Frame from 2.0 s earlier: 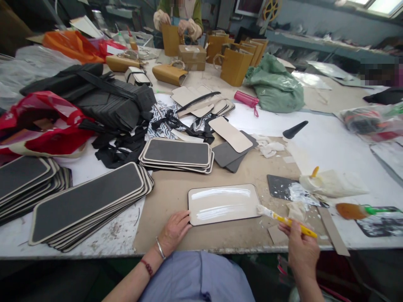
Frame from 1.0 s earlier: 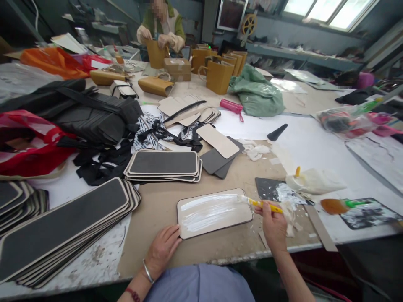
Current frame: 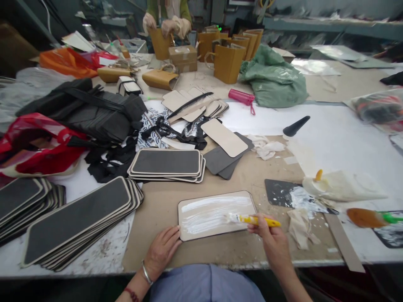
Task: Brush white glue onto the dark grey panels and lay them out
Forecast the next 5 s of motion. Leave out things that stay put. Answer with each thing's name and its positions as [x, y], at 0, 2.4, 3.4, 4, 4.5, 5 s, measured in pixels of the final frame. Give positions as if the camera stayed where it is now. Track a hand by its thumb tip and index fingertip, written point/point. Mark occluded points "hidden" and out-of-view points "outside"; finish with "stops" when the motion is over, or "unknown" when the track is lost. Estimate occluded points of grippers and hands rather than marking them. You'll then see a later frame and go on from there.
yellow-handled glue brush: [253, 220] hidden [279, 201] stops
dark grey sheet: [222, 158] [222, 158] [231, 152] [229, 155] [229, 148] [221, 214]
left hand: [178, 241]/[181, 234] [211, 189]/[215, 179] [216, 168]/[220, 167] [219, 173]/[220, 167] [214, 143]/[217, 140] [180, 202]/[183, 207]
right hand: [261, 218]/[256, 218] [231, 155]/[232, 149] [235, 163]/[232, 160] [232, 163]/[232, 166] [244, 138]/[243, 139] [251, 198]/[250, 202]

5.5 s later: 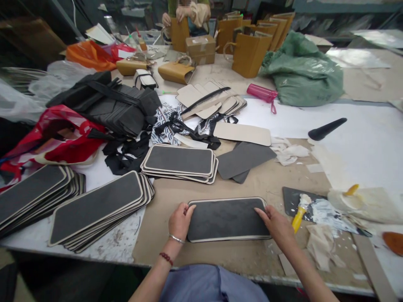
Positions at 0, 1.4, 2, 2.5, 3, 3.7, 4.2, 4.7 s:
left hand: [193, 206]/[189, 214] [217, 230]/[218, 210] [215, 228]/[218, 210] [203, 220]/[202, 202] [185, 227]/[189, 218] [185, 219]/[187, 208] [195, 219]/[195, 219] [198, 225]/[200, 219]
right hand: [258, 210]/[265, 217] [258, 210]/[266, 218] [232, 216]/[232, 197] [256, 212]/[258, 200] [271, 226]/[267, 220] [265, 222]/[265, 228] [265, 222]/[264, 227] [266, 223]/[261, 222]

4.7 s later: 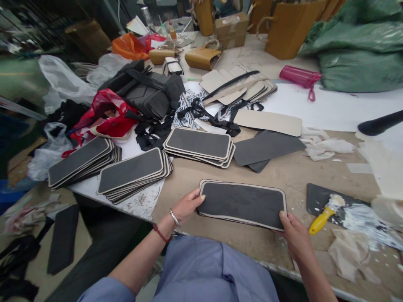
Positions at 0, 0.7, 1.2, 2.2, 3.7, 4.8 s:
large beige backing panel: [242, 204] [247, 203] [238, 198] [241, 234] [138, 181] [130, 171]
dark grey sheet: [242, 204] [247, 203] [237, 198] [241, 235] [135, 181] [128, 171]
left hand: [208, 198]/[211, 195] [203, 200]/[204, 205] [197, 198]/[200, 202] [206, 223]/[221, 220] [92, 194]/[104, 194] [96, 180]/[95, 186]
right hand: [281, 214]/[275, 213] [290, 212]/[292, 221] unknown

